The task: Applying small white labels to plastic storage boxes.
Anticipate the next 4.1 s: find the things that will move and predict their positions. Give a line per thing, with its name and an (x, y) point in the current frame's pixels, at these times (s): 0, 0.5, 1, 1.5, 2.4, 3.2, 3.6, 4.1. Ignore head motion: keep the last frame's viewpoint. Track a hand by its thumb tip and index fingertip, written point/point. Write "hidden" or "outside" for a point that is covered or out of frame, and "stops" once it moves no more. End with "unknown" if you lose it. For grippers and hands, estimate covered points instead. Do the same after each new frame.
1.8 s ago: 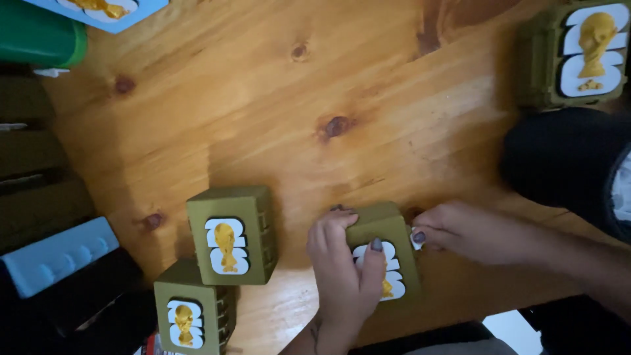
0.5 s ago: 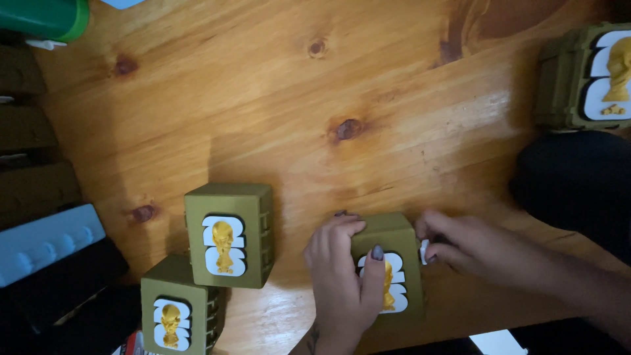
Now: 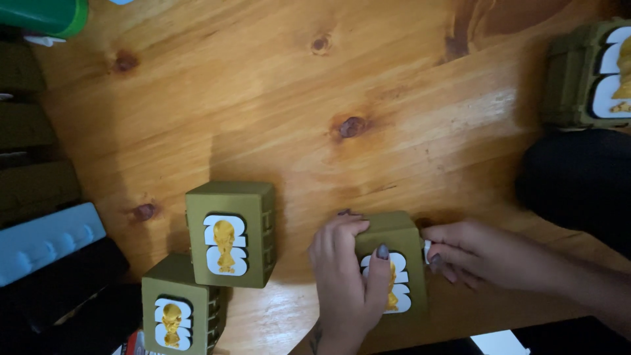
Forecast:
olive plastic box with trophy emblem: (390, 266) (394, 266) (414, 273) (408, 278) (390, 273) (386, 273) (382, 273) (379, 267)
small white plastic clip: (427, 251) (425, 253) (429, 248) (422, 294) (421, 294) (421, 289) (424, 296) (424, 297)
left hand: (384, 254)/(369, 226) (386, 256)/(370, 223) (385, 252)/(384, 219) (436, 314)/(398, 243) (436, 319)/(401, 242) (432, 311)/(398, 243) (431, 311)/(400, 242) (429, 307)/(399, 240)
right hand: (437, 255)/(440, 271) (430, 254)/(436, 270) (435, 252)/(444, 274) (431, 296)/(442, 320) (426, 297)/(431, 315) (427, 295)/(442, 302) (429, 305)/(390, 211) (429, 302)/(394, 219)

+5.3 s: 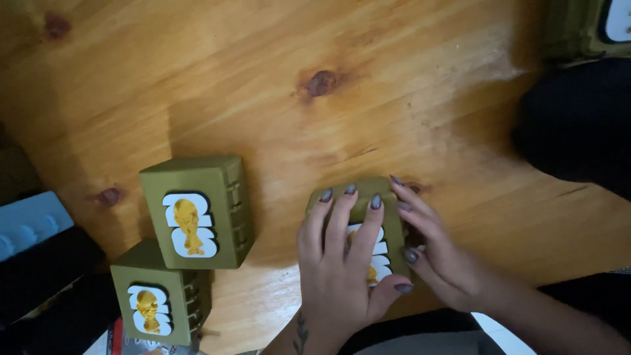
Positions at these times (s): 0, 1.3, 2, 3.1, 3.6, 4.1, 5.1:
olive plastic box with trophy emblem: (362, 239) (362, 239) (372, 243) (384, 251) (375, 247) (367, 242) (367, 232)
small white plastic clip: hidden (446, 276) (424, 259) (411, 256) (407, 253) (408, 256) (410, 262)
left hand: (414, 275)/(380, 204) (421, 295)/(420, 258) (412, 293)/(406, 251) (384, 249)/(372, 198) (386, 246)/(367, 196) (387, 242)/(368, 195) (383, 235)/(367, 191)
right hand: (409, 253)/(395, 207) (508, 247)/(423, 177) (470, 203)/(442, 219) (418, 261)/(424, 277) (412, 259)/(414, 268) (412, 259)/(431, 272) (417, 270)/(431, 285)

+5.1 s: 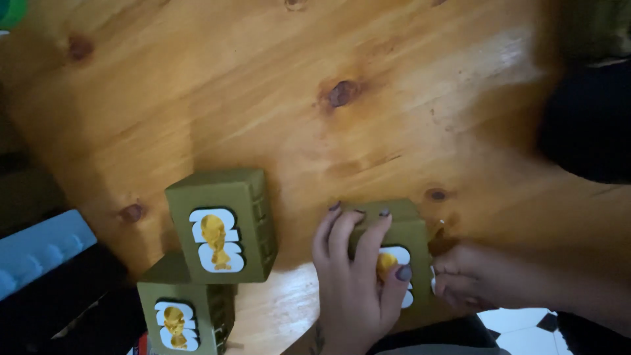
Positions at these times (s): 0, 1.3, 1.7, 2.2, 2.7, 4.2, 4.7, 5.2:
olive plastic box with trophy emblem: (389, 262) (405, 284) (412, 307) (417, 308) (418, 294) (407, 286) (417, 291) (409, 289)
small white plastic clip: (434, 281) (451, 306) (463, 331) (473, 333) (475, 322) (461, 308) (475, 316) (465, 315)
small white plastic clip: hidden hidden outside (462, 266) (453, 251) (442, 254) stops
left hand: (406, 265)/(387, 218) (407, 278)/(390, 230) (412, 301)/(398, 251) (416, 303)/(403, 248) (424, 295)/(404, 236) (419, 287)/(394, 232) (428, 301)/(399, 236) (421, 296)/(393, 233)
right hand: (442, 290)/(458, 306) outside outside (477, 267)/(461, 271) (466, 260)/(460, 261) (446, 260)/(400, 222) (449, 255)/(459, 268) (451, 256)/(464, 267)

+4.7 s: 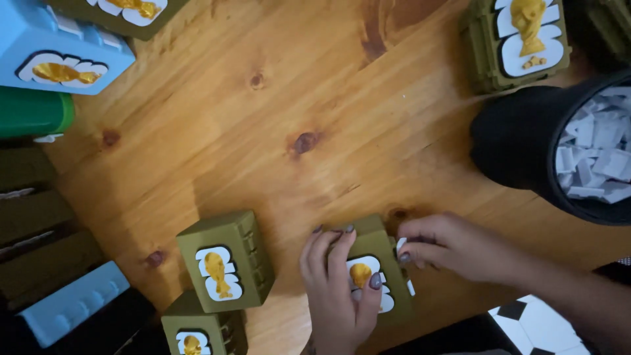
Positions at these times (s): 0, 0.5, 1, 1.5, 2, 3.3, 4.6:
olive plastic box with trophy emblem: (369, 273) (360, 270) (355, 268) (350, 263) (350, 259) (332, 264) (344, 277)
small white plastic clip: (411, 287) (401, 285) (396, 284) (390, 280) (389, 277) (374, 279) (388, 289)
small white plastic clip: (401, 246) (403, 250) (400, 249) (401, 256) (406, 260) (410, 244) (403, 246)
left hand: (377, 280)/(353, 233) (369, 275)/(349, 232) (374, 276)/(347, 230) (380, 275)/(349, 229) (377, 275)/(353, 231) (366, 279)/(336, 227) (364, 281)/(340, 232)
right hand: (407, 252)/(416, 262) (409, 254)/(421, 262) (409, 254)/(412, 262) (410, 263)/(401, 252) (422, 263)/(370, 221) (413, 249)/(420, 260) (403, 250)/(410, 269)

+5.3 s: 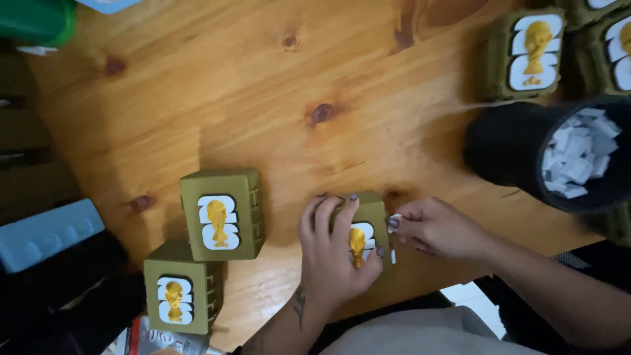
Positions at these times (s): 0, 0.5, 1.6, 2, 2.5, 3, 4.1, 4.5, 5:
olive plastic box with trophy emblem: (358, 240) (365, 243) (360, 244) (354, 225) (264, 110) outside stops
olive plastic box with trophy emblem: (222, 215) (222, 215) (222, 215) (222, 215) (222, 215) (237, 216) (377, 249) (376, 263) (376, 263)
small white plastic clip: (393, 223) (392, 225) (387, 226) (377, 208) hidden hidden hidden hidden hidden
small white plastic clip: hidden hidden hidden hidden hidden hidden (530, 169) (445, 308) (431, 304)
left hand: (379, 249)/(355, 198) (377, 250)/(357, 201) (375, 250)/(351, 203) (364, 239)/(342, 202) (130, 141)/(115, 80) (239, 258)/(191, 188) (404, 284)/(378, 230) (455, 320)/(459, 303) (443, 333)/(420, 286)
right hand: (395, 223)/(406, 244) (397, 232)/(367, 198) (391, 268)/(384, 219) (375, 231)/(375, 203) (288, 140)/(282, 62) (275, 45)/outside (550, 181)/(537, 178) (470, 308)/(462, 311) (430, 281)/(430, 296)

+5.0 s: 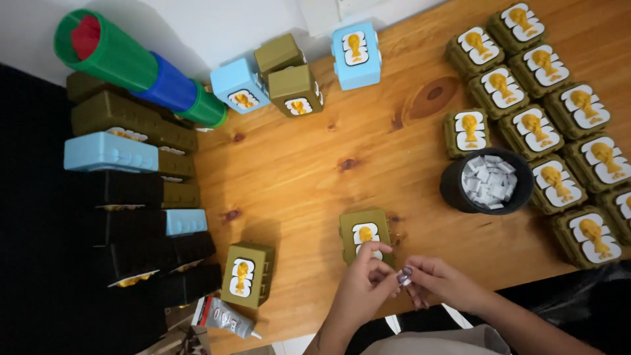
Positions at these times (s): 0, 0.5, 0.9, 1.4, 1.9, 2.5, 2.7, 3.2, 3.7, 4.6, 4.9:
olive plastic box with trophy emblem: (366, 237) (368, 243) (362, 234) (359, 225) (360, 222) (358, 223) (357, 223) (358, 221) (358, 220) (364, 217) (370, 228)
small white plastic clip: (403, 277) (404, 232) (397, 232) (395, 231) (400, 237) (399, 239) (400, 241) (403, 240) (397, 239) (392, 238) (388, 232)
left hand: (401, 278)/(391, 252) (372, 209)/(360, 201) (366, 205)/(363, 211) (367, 201)/(359, 201) (365, 204)/(359, 201) (368, 206)/(359, 200) (366, 206)/(358, 199) (366, 207)/(358, 201) (367, 207)/(359, 200) (368, 204)/(361, 195) (372, 211)/(367, 204)
right hand: (409, 273)/(410, 286) (410, 229)/(408, 238) (399, 231)/(402, 239) (399, 230)/(380, 212) (403, 236)/(402, 238) (401, 236)/(413, 253) (402, 237)/(409, 253) (406, 242)/(407, 252) (399, 239)/(399, 252) (396, 239)/(405, 254) (385, 243)/(390, 237)

